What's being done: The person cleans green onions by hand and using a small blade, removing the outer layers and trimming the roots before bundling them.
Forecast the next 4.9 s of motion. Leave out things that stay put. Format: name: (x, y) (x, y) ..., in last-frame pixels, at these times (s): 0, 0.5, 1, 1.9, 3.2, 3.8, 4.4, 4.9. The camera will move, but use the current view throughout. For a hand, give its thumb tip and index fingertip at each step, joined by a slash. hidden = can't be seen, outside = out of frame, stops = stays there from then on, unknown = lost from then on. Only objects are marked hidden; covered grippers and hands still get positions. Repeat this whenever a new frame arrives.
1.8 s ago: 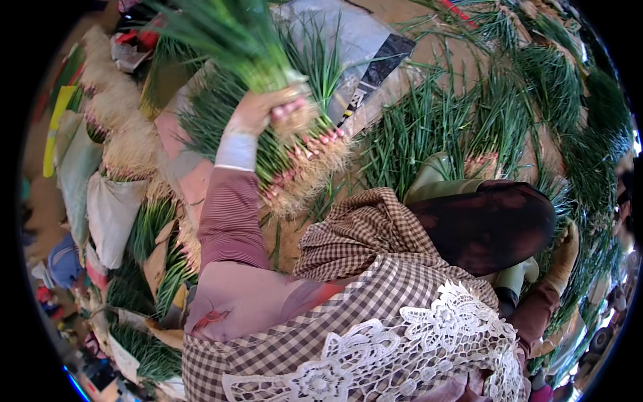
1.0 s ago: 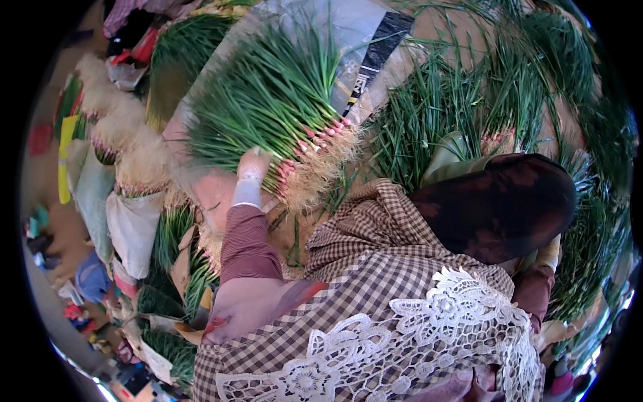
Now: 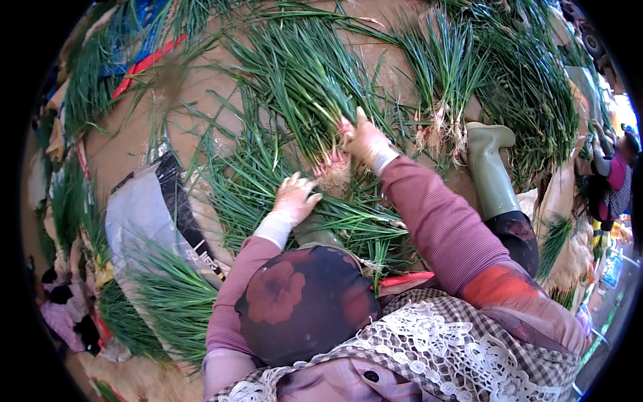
bunch of green onions with pink bulbs: hidden hidden hidden (275, 99) (303, 121) (268, 125) (205, 123) (264, 147)
left hand: (318, 196)/(313, 186) (293, 212)/(286, 212) (325, 161)/(322, 173) (275, 139)/(302, 147) (320, 157)/(329, 164) (291, 148)/(313, 137) (259, 140)/(280, 128) (292, 173)/(302, 171)
right hand: (345, 142)/(363, 111) (392, 146)/(393, 137) (374, 110)/(382, 111) (396, 103)/(396, 106) (335, 179)/(336, 177) (364, 103)/(362, 106) (364, 100)/(368, 98) (320, 148)/(322, 154)

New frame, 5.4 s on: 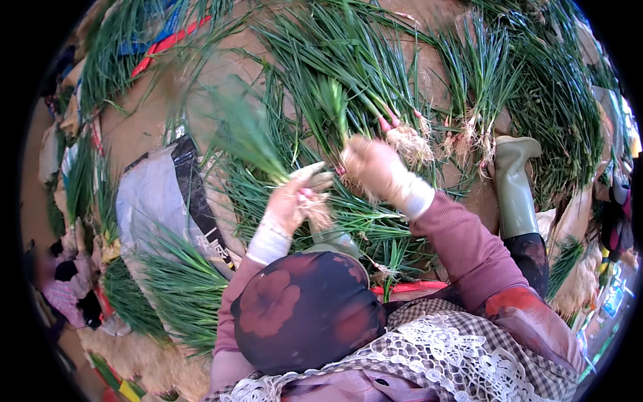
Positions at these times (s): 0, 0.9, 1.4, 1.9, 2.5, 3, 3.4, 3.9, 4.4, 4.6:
bunch of green onions with pink bulbs: (261, 153) (296, 156) (294, 160) (300, 159) (297, 154) (289, 157) (291, 145) (297, 145) (305, 141) (317, 138)
left hand: (310, 171)/(324, 167) (321, 191)/(335, 188) (318, 196)/(333, 191) (321, 200)/(340, 197) (331, 188)/(334, 193) (329, 198)/(334, 198) (316, 176)/(324, 184) (311, 181)/(333, 190) (323, 183)/(323, 193) (329, 182)/(329, 195)
right hand: (342, 163)/(348, 160) (328, 145)/(318, 158) (335, 136)/(324, 153) (330, 134)/(324, 150) (334, 151)/(334, 146) (331, 147)/(328, 153) (318, 180)/(322, 178) (305, 134)/(296, 143) (335, 165)/(342, 161) (314, 125)/(322, 129)

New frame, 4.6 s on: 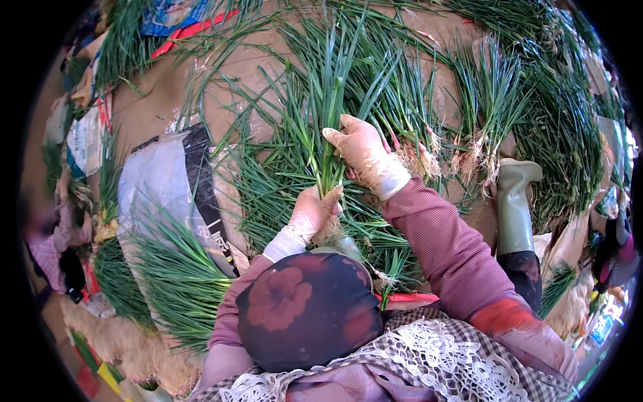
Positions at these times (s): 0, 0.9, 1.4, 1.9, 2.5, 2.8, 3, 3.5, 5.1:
bunch of green onions with pink bulbs: (327, 146) (120, 161) (298, 157) (314, 162) (303, 156) (300, 163) (292, 157) (305, 157) (314, 166)
left hand: (335, 189)/(333, 202) (158, 187)/(163, 154) (337, 186)/(348, 187) (347, 204)/(355, 199) (340, 202)/(344, 197) (334, 199)/(342, 196) (324, 188)/(334, 185) (337, 193)/(338, 199) (350, 196)/(354, 200)
right hand: (326, 132)/(333, 137) (384, 137)/(391, 134) (350, 193)/(357, 192) (358, 203)/(362, 201) (355, 223)/(358, 220) (383, 147)/(390, 144) (366, 161)/(372, 159) (340, 173)/(341, 174) (356, 156)/(351, 165)

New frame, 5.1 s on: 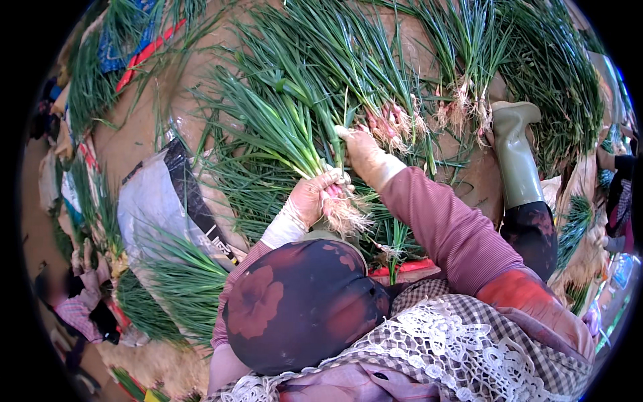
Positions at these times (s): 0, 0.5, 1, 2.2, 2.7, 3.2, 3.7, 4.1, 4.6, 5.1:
bunch of green onions with pink bulbs: (293, 146) (297, 142) (276, 125) (295, 141) (287, 138) (293, 133) (248, 127) (252, 131) (279, 142) (279, 142)
left hand: (337, 170)/(343, 173) (338, 174)/(346, 177) (290, 160)/(301, 153) (331, 166)/(341, 166) (332, 171)/(333, 176) (332, 171)/(335, 176) (281, 165)/(286, 153) (289, 155)/(302, 143) (324, 163)/(336, 159) (320, 170)/(326, 165)
right hand: (341, 125)/(337, 136) (339, 144)/(350, 132) (364, 136)/(362, 127) (349, 162)/(350, 157) (344, 140)/(349, 141) (342, 121)/(347, 123) (424, 87)/(427, 85) (371, 96)/(372, 108) (362, 187)/(367, 182) (351, 114)/(353, 117)

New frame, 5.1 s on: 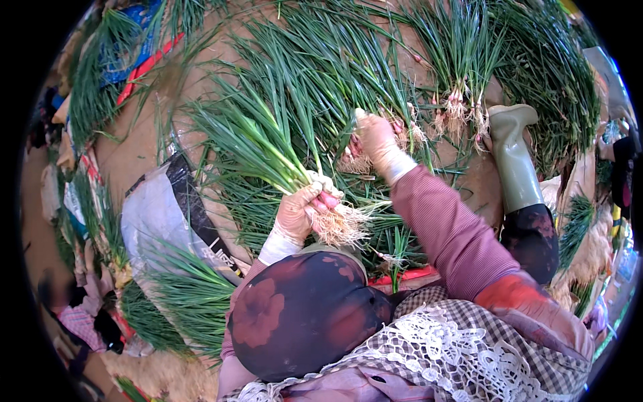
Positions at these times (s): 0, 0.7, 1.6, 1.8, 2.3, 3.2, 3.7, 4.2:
bunch of green onions with pink bulbs: (276, 161) (262, 153) (291, 157) (292, 156) (271, 158) (293, 152) (295, 152) (282, 139)
left hand: (316, 186)/(322, 180) (305, 178)/(319, 162) (329, 184)/(332, 181) (321, 192)/(325, 191) (304, 183)/(314, 175) (330, 181)/(339, 175) (318, 185)/(326, 182) (296, 186)/(304, 174)
right hand: (345, 129)/(347, 131) (398, 133)/(401, 134) (332, 165)/(332, 171) (323, 146)/(315, 157) (362, 171)/(366, 166) (349, 184)/(350, 178) (343, 179)/(346, 177) (386, 109)/(386, 109)

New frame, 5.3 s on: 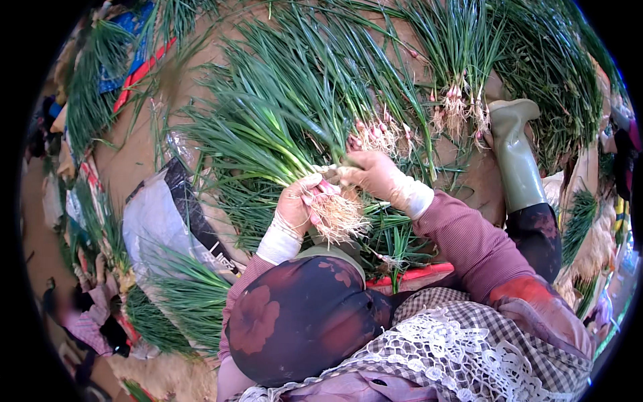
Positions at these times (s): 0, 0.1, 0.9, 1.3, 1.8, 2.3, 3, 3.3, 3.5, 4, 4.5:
bunch of green onions with pink bulbs: (278, 156) (275, 156) (281, 156) (263, 159) (255, 156) (279, 153) (266, 158) (266, 157) (263, 150) (277, 153) (270, 153)
single green onion: (323, 131) (295, 161) (310, 133) (438, 59) hidden hidden hidden hidden hidden hidden hidden
left hand: (312, 179)/(329, 173) (311, 181)/(327, 175) (317, 188)/(326, 188) (292, 185)/(310, 173) (292, 187)/(302, 177) (308, 177)/(321, 170) (291, 186)/(303, 173) (289, 194)/(305, 178) (289, 183)/(302, 170) (311, 173)/(321, 167) (304, 178)/(314, 167)
right hand: (340, 179)/(338, 177) (337, 182)/(337, 180) (327, 168)/(329, 168) (440, 94)/(445, 90) (360, 109)/(373, 101) (347, 186)/(348, 175) (356, 138)/(368, 132) (385, 103)/(379, 107) (394, 117)/(386, 114) (349, 136)/(342, 137) (344, 148)/(341, 156)

